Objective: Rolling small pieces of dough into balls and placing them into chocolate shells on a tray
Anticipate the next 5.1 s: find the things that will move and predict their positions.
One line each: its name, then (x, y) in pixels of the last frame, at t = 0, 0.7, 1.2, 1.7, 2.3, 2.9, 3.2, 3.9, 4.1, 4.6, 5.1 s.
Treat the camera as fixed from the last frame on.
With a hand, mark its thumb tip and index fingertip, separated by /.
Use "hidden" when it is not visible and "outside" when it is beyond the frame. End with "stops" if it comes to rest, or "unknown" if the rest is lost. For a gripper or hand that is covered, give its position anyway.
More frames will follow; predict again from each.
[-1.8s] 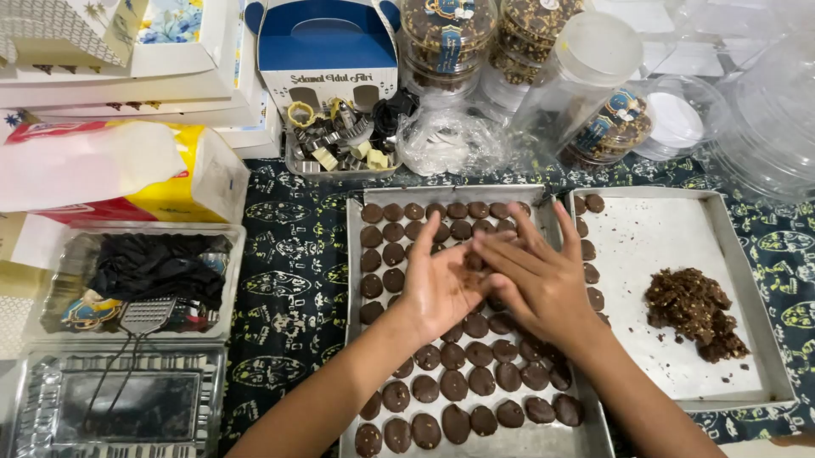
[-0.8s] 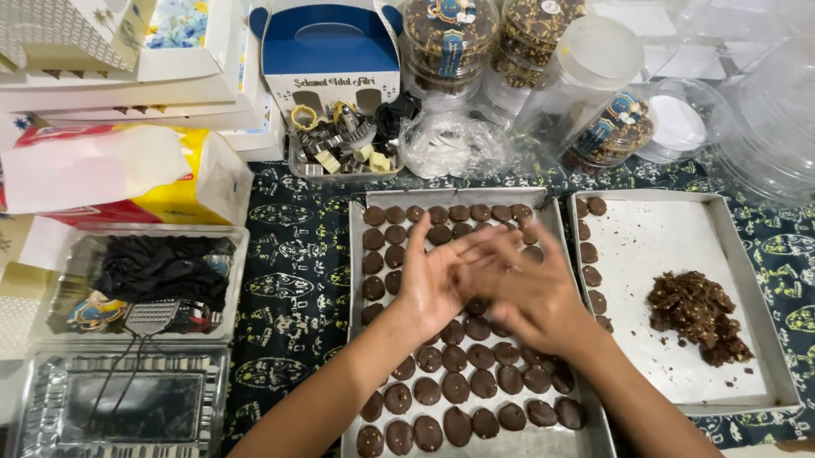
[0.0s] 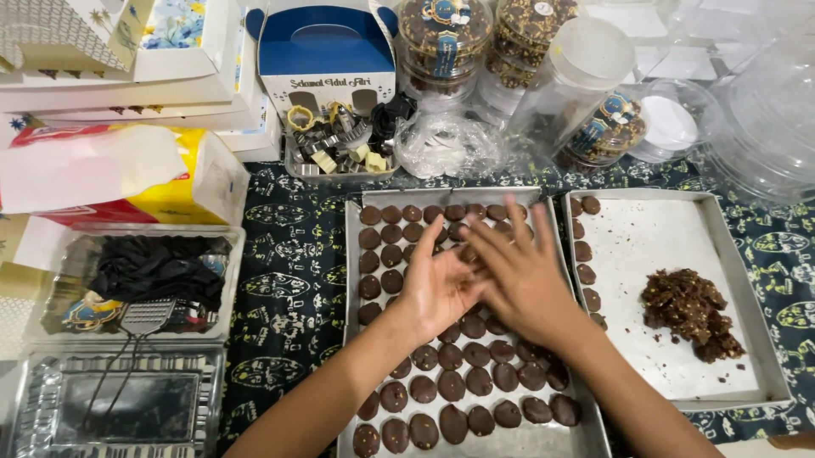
small brown dough ball: (469, 256) hidden hidden (455, 262) hidden hidden hidden hidden (456, 287) (453, 275) (451, 264)
left hand: (429, 230)/(483, 249) (422, 228)/(484, 248) (414, 215)/(492, 233) (420, 219)/(480, 238) (416, 219)/(488, 238) (425, 217)/(492, 235) (419, 217)/(488, 233) (417, 225)/(484, 239) (416, 229)/(476, 242) stops
right hand: (465, 281)/(458, 231) (463, 298)/(454, 243) (467, 355)/(438, 310) (470, 296)/(454, 248) (469, 338)/(446, 295) (481, 330)/(437, 306) (464, 350)/(433, 315) (474, 349)/(439, 308) (455, 308)/(444, 253) (475, 353)/(442, 310) (460, 303)/(454, 261)

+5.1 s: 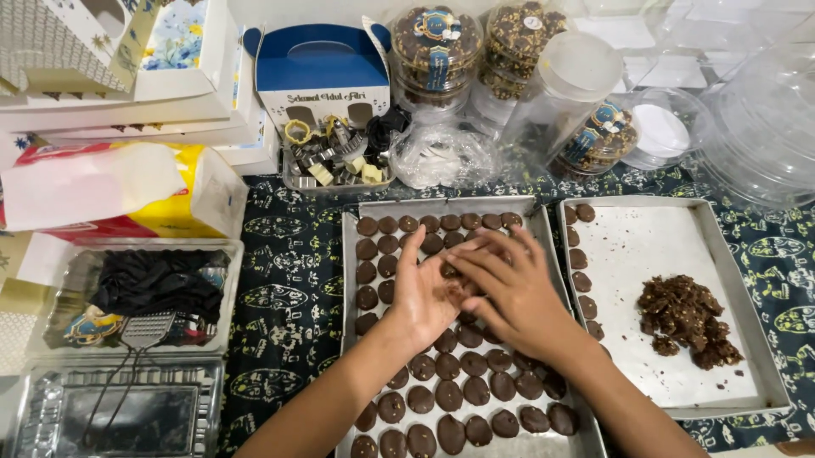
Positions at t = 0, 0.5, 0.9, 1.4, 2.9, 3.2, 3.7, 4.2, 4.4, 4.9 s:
small brown dough ball: (450, 270) (442, 280) (436, 289) (443, 276) (434, 290) hidden hidden hidden hidden hidden
left hand: (416, 236)/(475, 248) (413, 230)/(479, 242) (413, 234)/(472, 245) (411, 238)/(467, 254) (401, 230)/(470, 234) (408, 224)/(477, 234) stops
right hand: (459, 308)/(452, 267) (461, 354)/(437, 311) (453, 348)/(437, 293) (447, 320)/(444, 268) (464, 353)/(438, 307) (469, 351)/(423, 312) (454, 327)/(433, 263) (473, 345)/(429, 309) (455, 335)/(426, 267) (451, 327)/(433, 269)

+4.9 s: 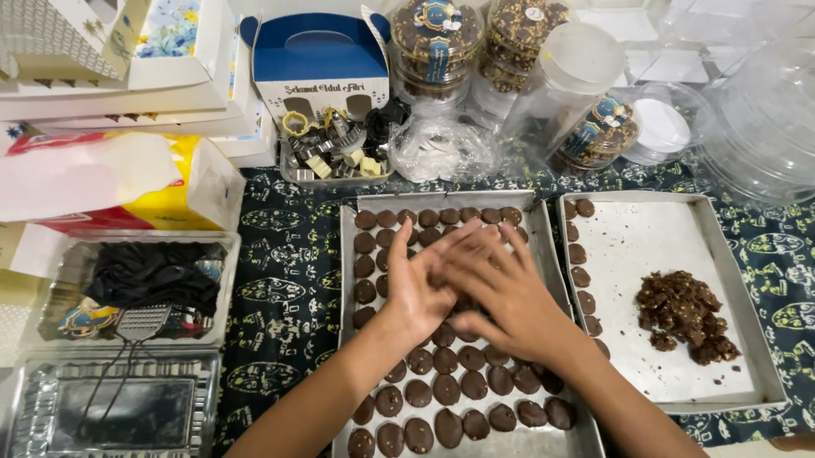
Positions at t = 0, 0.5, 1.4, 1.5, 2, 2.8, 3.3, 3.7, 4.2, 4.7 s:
small brown dough ball: hidden hidden hidden hidden (437, 278) hidden hidden hidden (443, 262) hidden
right hand: (450, 323)/(433, 265) (451, 361)/(420, 299) (451, 346)/(423, 285) (451, 356)/(424, 310) (451, 318)/(439, 272) (450, 333)/(425, 276) (460, 327)/(442, 288) (451, 344)/(433, 302) (460, 297)/(447, 257) (456, 335)/(431, 285)

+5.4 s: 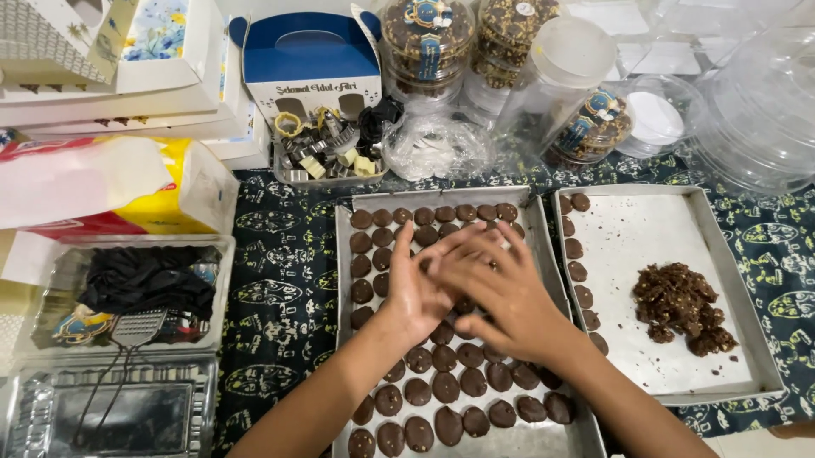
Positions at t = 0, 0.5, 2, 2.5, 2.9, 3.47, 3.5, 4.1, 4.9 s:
left hand: (413, 218)/(475, 234) (417, 219)/(480, 232) (406, 218)/(477, 228) (400, 226)/(472, 228) (399, 222)/(473, 224) (390, 227)/(468, 225) (387, 226)/(469, 224) (378, 221)/(460, 211) (374, 223)/(460, 211)
right hand: (453, 323)/(432, 272) (452, 314)/(440, 267) (453, 340)/(427, 304) (489, 329)/(449, 263) (481, 332)/(450, 263) (473, 343)/(435, 282) (470, 340)/(433, 279) (478, 336)/(437, 283) (475, 344)/(439, 289)

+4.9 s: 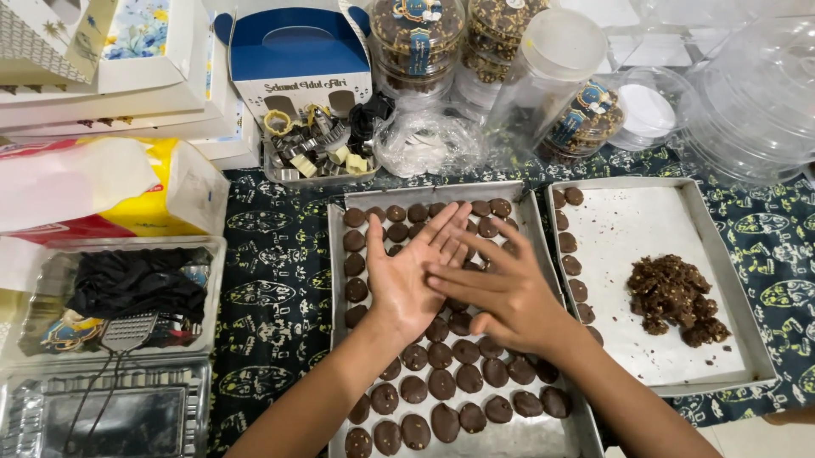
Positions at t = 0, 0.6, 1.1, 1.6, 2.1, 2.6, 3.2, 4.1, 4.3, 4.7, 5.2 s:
right hand: (471, 341)/(434, 286) (476, 322)/(445, 278) (460, 352)/(425, 301) (469, 275)/(458, 273) (443, 281)/(445, 262) (439, 294)/(439, 272) (441, 293)/(436, 274) (440, 293)/(436, 278) (439, 293)/(436, 279) (443, 293)/(444, 266) (439, 295)/(438, 272)

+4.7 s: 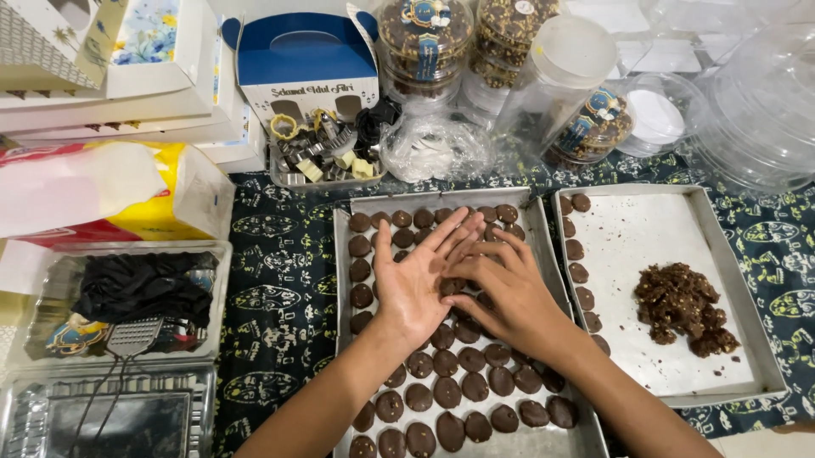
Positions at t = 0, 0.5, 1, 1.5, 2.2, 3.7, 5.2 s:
left hand: (379, 222)/(466, 211) (378, 221)/(465, 211) (377, 221)/(463, 211) (383, 228)/(469, 222) (391, 222)/(469, 234) (393, 220)/(480, 221) (411, 224)/(476, 245)
right hand: (447, 298)/(448, 271) (443, 300)/(442, 277) (441, 300)/(438, 277) (443, 306)/(430, 288) (435, 325)/(426, 265) (443, 362)/(418, 302) (449, 304)/(434, 262)

